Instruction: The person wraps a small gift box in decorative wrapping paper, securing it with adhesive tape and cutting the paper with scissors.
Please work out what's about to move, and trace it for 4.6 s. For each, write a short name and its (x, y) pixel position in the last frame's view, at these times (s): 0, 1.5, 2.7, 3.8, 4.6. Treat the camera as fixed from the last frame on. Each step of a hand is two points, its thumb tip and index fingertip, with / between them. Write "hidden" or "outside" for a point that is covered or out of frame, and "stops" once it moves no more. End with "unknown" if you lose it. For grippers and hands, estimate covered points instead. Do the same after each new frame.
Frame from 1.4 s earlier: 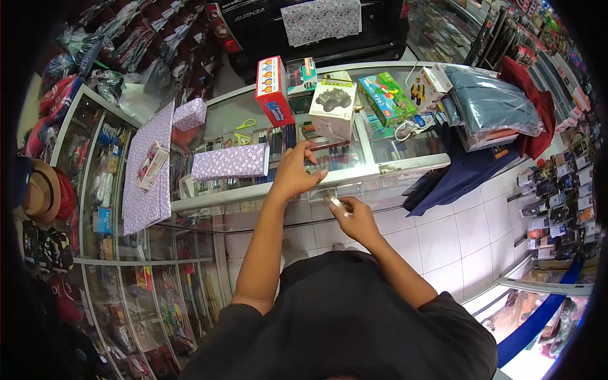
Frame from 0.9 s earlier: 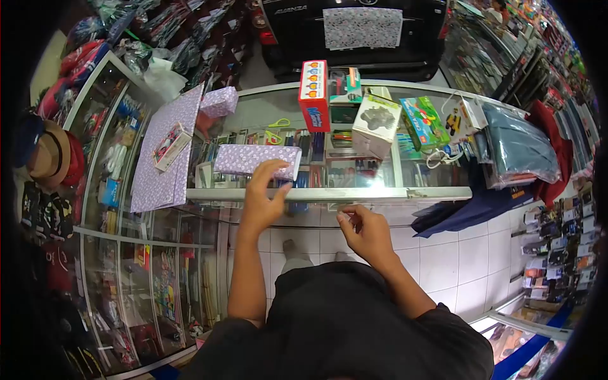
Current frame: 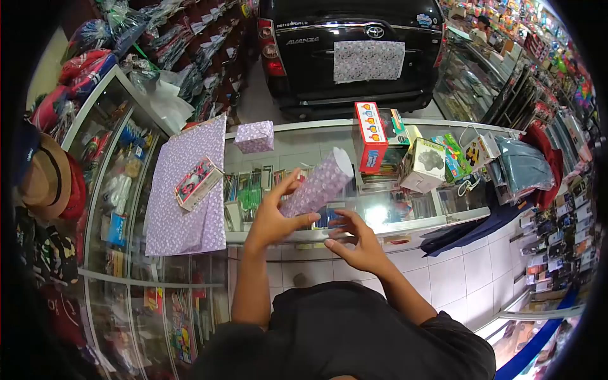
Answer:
long flat box wrapped in purple floral paper: (316, 186) (280, 220) (276, 209) (264, 98) (259, 67)
left hand: (319, 222)/(299, 171) (271, 234)/(281, 200) (275, 234)/(265, 193) (251, 118)/(212, 91) (240, 93)/(222, 71)
right hand: (326, 244)/(335, 216) (280, 240)/(298, 202) (269, 236)/(284, 207) (290, 128)/(301, 80) (275, 95)/(278, 46)

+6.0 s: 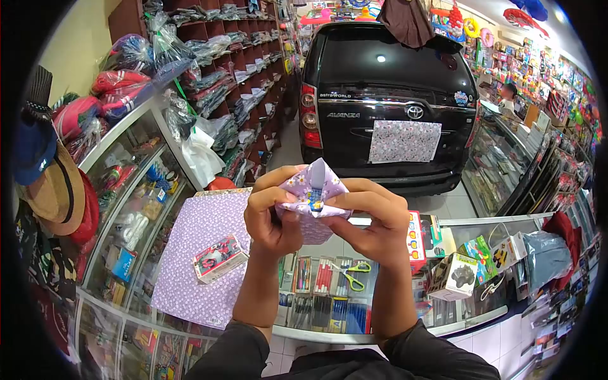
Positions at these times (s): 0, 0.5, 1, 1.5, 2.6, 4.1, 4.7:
long flat box wrapped in purple floral paper: (315, 201) (322, 207) (310, 207) (325, 204) (324, 199) (325, 208) (301, 195)
left hand: (299, 212)/(285, 193) (312, 229)/(305, 207) (290, 214)/(286, 202) (313, 203)/(302, 194) (306, 179)/(291, 154) (313, 197)/(312, 187) (274, 178)/(280, 178)
right hand: (326, 222)/(330, 201) (339, 227)/(342, 212) (317, 239)/(327, 210) (328, 195)/(339, 195) (335, 183)/(354, 154) (340, 200)/(349, 199) (309, 198)/(315, 175)

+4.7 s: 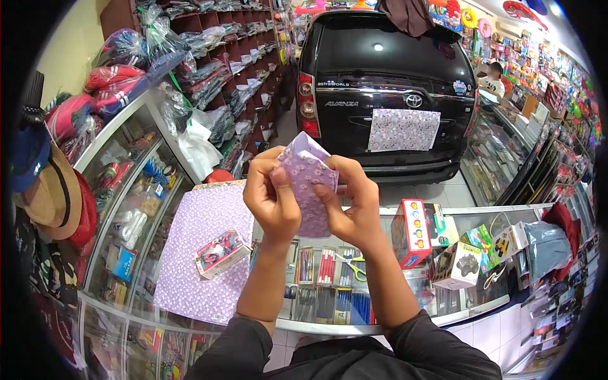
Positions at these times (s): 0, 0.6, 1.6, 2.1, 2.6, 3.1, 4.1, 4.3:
long flat box wrapped in purple floral paper: (309, 185) (314, 195) (326, 188) (319, 185) (323, 199) (324, 207) (328, 211) (326, 201)
left hand: (280, 167)/(286, 168) (305, 231)/(293, 201) (320, 190)/(304, 195) (308, 175)/(289, 163) (315, 168)/(297, 137) (324, 165)/(313, 152) (305, 156)/(322, 151) (322, 166)/(321, 154)
right hand: (317, 187)/(323, 164) (324, 224)/(334, 194) (331, 186)/(345, 196) (325, 181)/(345, 157) (339, 174)/(334, 157) (345, 169)/(336, 170) (355, 157)/(349, 163) (344, 167)/(340, 164)

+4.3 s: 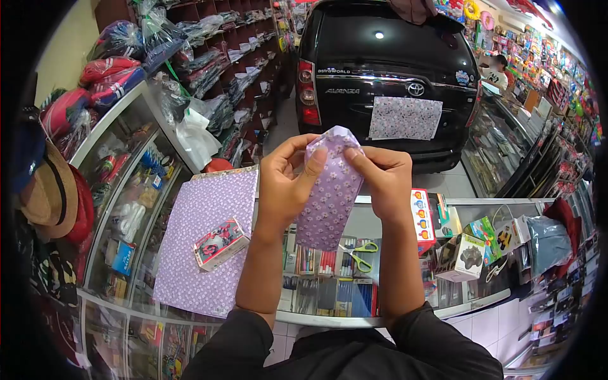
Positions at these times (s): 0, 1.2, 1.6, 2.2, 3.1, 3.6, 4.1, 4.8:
long flat box wrapped in purple floral paper: (330, 190) (330, 188) (326, 191) (328, 189) (329, 200) (314, 216) (312, 232) (301, 245)
left hand: (325, 153)/(324, 140) (314, 153)/(307, 146) (309, 151)/(302, 141) (311, 157)/(303, 150) (315, 151)/(311, 135) (317, 170)/(314, 164) (317, 175)/(319, 170) (317, 181)/(323, 179)
right hand: (349, 154)/(344, 151) (335, 165)/(335, 154) (329, 165)/(328, 153) (331, 165)/(331, 154) (336, 161)/(333, 153) (329, 173)/(325, 168) (333, 181)/(329, 172) (333, 191)/(325, 181)

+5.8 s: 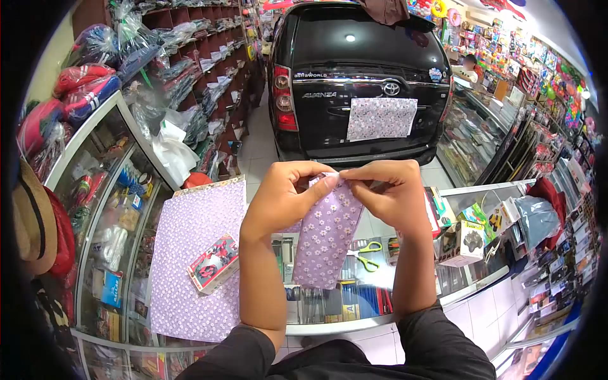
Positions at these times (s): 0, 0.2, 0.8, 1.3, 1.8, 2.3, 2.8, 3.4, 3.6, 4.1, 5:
long flat box wrapped in purple floral paper: (326, 231) (326, 229) (324, 220) (323, 235) (324, 242) (336, 202) (336, 199) (338, 201) (338, 201) (341, 205) (340, 207)
left hand: (335, 182)/(336, 178) (332, 180)/(336, 174) (336, 188)/(339, 183) (335, 193)/(337, 190) (334, 201)/(335, 198) (343, 173)/(333, 137) (344, 176)/(336, 138) (342, 158)/(341, 163) (337, 152)/(335, 161) (332, 163)/(328, 157) (343, 172)/(341, 162)
right hand: (356, 183)/(347, 173) (353, 182)/(346, 171) (352, 193)/(350, 188) (352, 199)/(348, 198) (353, 210)/(347, 204) (362, 171)/(369, 144) (367, 162)/(370, 153) (356, 164)/(355, 160) (356, 160)/(354, 157) (354, 168)/(354, 161) (360, 164)/(359, 156)

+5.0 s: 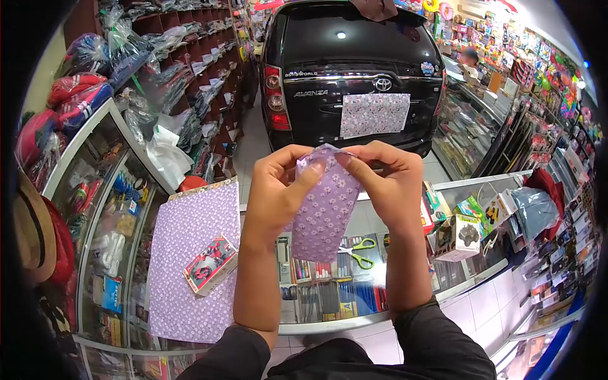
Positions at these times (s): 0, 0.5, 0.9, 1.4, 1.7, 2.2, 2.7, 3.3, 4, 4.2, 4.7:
long flat box wrapped in purple floral paper: (324, 204) (327, 193) (327, 197) (326, 205) (324, 205) (319, 202) (325, 201) (333, 192) (336, 190) (336, 191) (334, 196)
left hand: (326, 170)/(324, 159) (318, 153)/(322, 148) (316, 153)/(321, 144) (313, 171)/(314, 163) (321, 184)/(315, 167) (314, 184)/(307, 147) (317, 166)/(298, 131) (320, 158)/(329, 151) (333, 173)/(335, 150) (329, 175)/(329, 145) (330, 186)/(316, 128)
right hand: (343, 160)/(342, 152) (342, 148)/(342, 130) (343, 148)/(339, 138) (347, 162)/(341, 157) (349, 168)/(344, 165) (338, 171)/(349, 134) (345, 173)/(360, 147) (358, 176)/(371, 140) (354, 191)/(373, 148) (351, 195)/(371, 154) (346, 196)/(371, 160)

